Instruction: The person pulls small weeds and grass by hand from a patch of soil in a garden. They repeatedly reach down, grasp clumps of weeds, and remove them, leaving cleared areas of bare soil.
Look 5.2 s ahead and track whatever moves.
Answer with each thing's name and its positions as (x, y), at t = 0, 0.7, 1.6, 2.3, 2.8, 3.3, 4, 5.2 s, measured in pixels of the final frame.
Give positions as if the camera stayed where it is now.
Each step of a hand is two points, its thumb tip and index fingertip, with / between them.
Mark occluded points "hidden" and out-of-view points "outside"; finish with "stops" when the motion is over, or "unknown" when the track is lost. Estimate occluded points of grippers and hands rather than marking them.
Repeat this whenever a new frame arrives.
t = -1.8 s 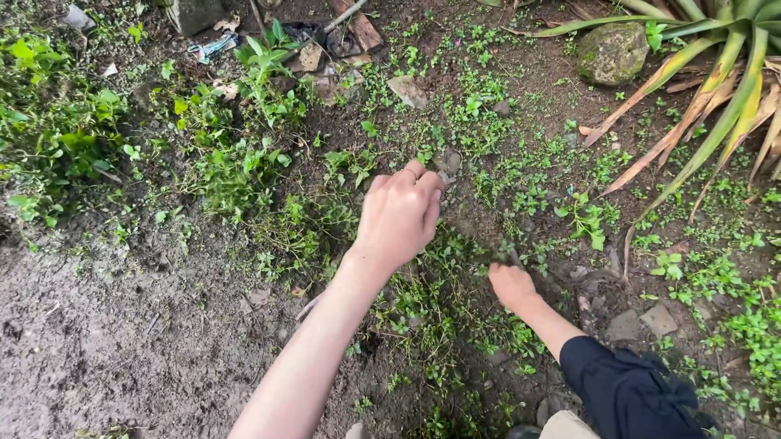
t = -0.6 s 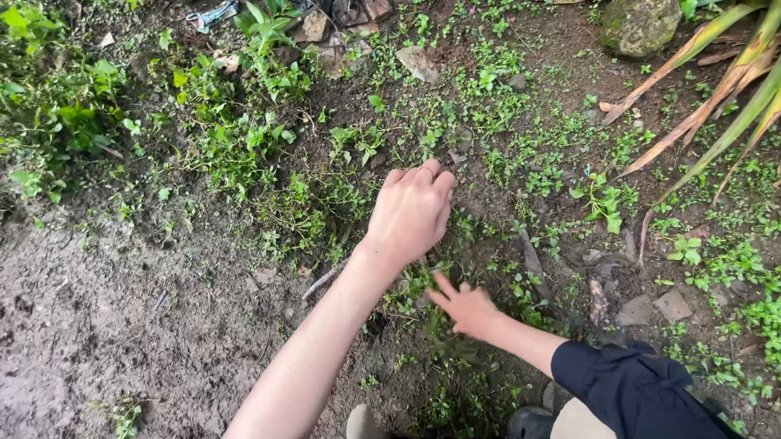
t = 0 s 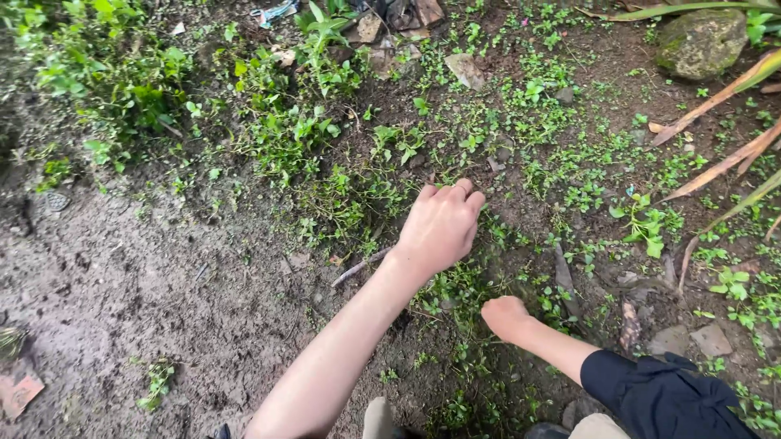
leafy weed clump: hidden hidden (465, 217) (473, 224) (478, 220) (447, 186) hidden hidden
left hand: (470, 220)/(470, 211) (451, 201)/(453, 191) (433, 189)/(435, 182) (418, 207)/(421, 202) (442, 223)/(448, 201) (499, 244)/(479, 194) (499, 260)/(476, 205) (474, 272)/(472, 255)
right hand: (490, 321)/(497, 319) (451, 307)/(451, 287) (445, 237)/(439, 242) (470, 270)/(468, 264) (479, 257)/(463, 230) (441, 200)/(442, 198) (509, 268)/(510, 267) (531, 219)/(532, 212)

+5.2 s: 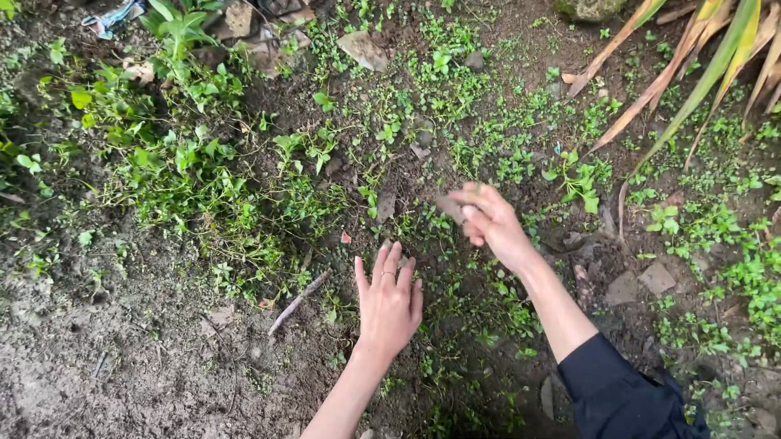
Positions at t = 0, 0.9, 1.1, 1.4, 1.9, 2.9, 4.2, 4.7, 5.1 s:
long dark dry leaf: (514, 251) (514, 251) (514, 251) (514, 251) (514, 251) (514, 251) (514, 251) (515, 234) (507, 266)
curled brown dry leaf: hidden hidden hidden hidden (488, 299) (262, 236) stops
left hand: (419, 284)/(413, 264) (435, 288)/(429, 270) (440, 286)/(435, 264) (472, 291)/(470, 278) (442, 285)/(440, 271) (457, 293)/(456, 282) (446, 296)/(446, 283) (447, 292)/(446, 281) (449, 289)/(448, 279)
right hand: (466, 209)/(465, 200) (476, 270)/(475, 253) (470, 260)/(483, 224) (515, 321)/(516, 311) (491, 287)/(477, 281) (485, 307)/(486, 311) (462, 283)/(453, 279) (521, 256)/(494, 236) (527, 246)/(522, 247)

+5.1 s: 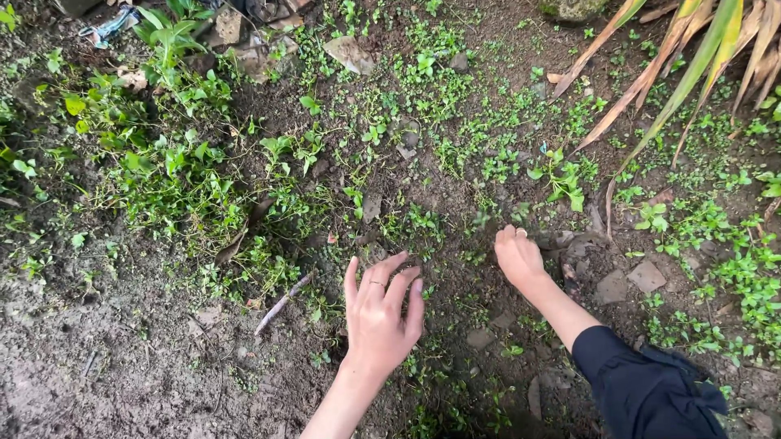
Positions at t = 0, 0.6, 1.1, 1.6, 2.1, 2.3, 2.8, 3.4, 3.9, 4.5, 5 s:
long dark dry leaf: (484, 274) (465, 330) stops
small weed tuft: hidden hidden hidden (491, 201) (512, 225) (428, 260) hidden hidden hidden hidden hidden
left hand: (418, 282)/(418, 272) (427, 279)/(426, 268) (409, 279)/(408, 269) (428, 277)/(426, 267) (416, 273)/(413, 263) (415, 271)/(414, 262) (417, 272)/(416, 261) (383, 272)/(381, 261) (356, 277)/(356, 267) (311, 289)/(310, 276) (314, 295)/(311, 285)
right hand: (512, 243)/(508, 244) (477, 264)/(471, 255) (528, 229)/(520, 228) (495, 226)/(481, 210) (491, 242)/(497, 258) (425, 273)/(416, 280) (519, 235)/(517, 236) (452, 278)/(442, 255) (468, 276)/(464, 282) (450, 229)/(445, 216) (358, 315)/(338, 284)

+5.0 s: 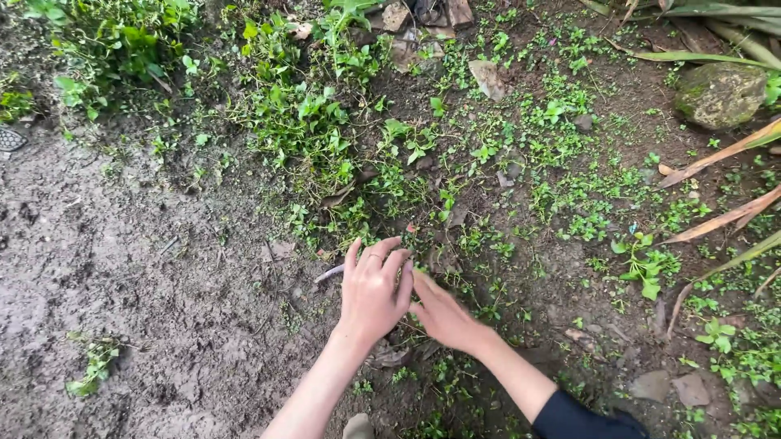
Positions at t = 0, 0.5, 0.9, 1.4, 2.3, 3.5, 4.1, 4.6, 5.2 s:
weed clump with muddy leaf: hidden (445, 261) (328, 205) (330, 201) hidden hidden hidden hidden hidden
left hand: (409, 268)/(409, 259) (394, 264)/(396, 255) (420, 267)/(423, 257) (415, 267)/(418, 260) (403, 259)/(407, 252) (417, 274)/(419, 266) (398, 270)/(401, 261) (393, 271)/(397, 263) (364, 270)/(366, 262)
right hand: (419, 305)/(410, 270) (465, 264)/(468, 264) (366, 235)/(356, 211) (502, 260)/(497, 259) (423, 258)/(438, 221) (393, 236)/(409, 204) (443, 294)/(447, 293) (409, 275)/(395, 233) (418, 271)/(417, 268)

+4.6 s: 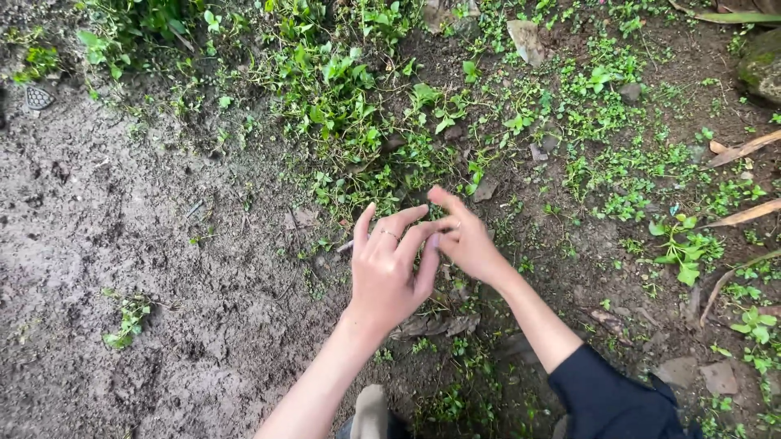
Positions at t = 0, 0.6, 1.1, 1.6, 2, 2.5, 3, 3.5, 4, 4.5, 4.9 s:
weed sprig with roots: hidden (446, 243) (420, 153) hidden hidden hidden hidden hidden hidden hidden hidden
small green weed clump: hidden hidden hidden (432, 237) (403, 163) hidden hidden hidden hidden hidden hidden
left hand: (431, 238)/(435, 229) (400, 236)/(402, 227) (388, 234)/(390, 225) (369, 228)/(374, 220) (362, 224)/(364, 215) (371, 229)/(373, 221) (375, 233)/(375, 225) (377, 235)/(378, 227) (377, 243)/(379, 234) (377, 252)/(378, 240) (378, 253)/(380, 240)
right hand: (438, 245)/(425, 201) (444, 242)/(442, 240) (438, 163)/(430, 146) (439, 247)/(441, 246) (399, 178)/(393, 175) (412, 231)/(418, 242) (386, 305)/(405, 289) (389, 288)/(393, 283) (403, 275)/(401, 289) (391, 273)/(408, 273) (405, 249)/(402, 259)

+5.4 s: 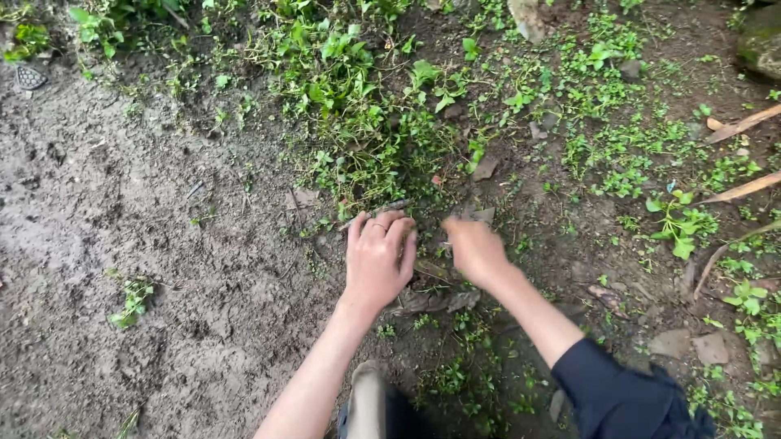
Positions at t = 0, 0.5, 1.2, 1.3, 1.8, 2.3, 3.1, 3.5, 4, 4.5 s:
left hand: (410, 235)/(409, 225) (389, 244)/(385, 237) (407, 231)/(407, 224) (413, 232)/(413, 225) (414, 225)/(413, 219) (413, 232)/(412, 224) (423, 235)/(422, 228) stops
right hand: (448, 241)/(444, 226) (467, 233)/(459, 217) (482, 235)/(484, 209) (465, 249)/(481, 216) (466, 262)/(464, 277) (455, 284)/(467, 269) (467, 299)/(485, 289) (473, 281)/(479, 285) (449, 215)/(439, 222) (476, 264)/(453, 242)

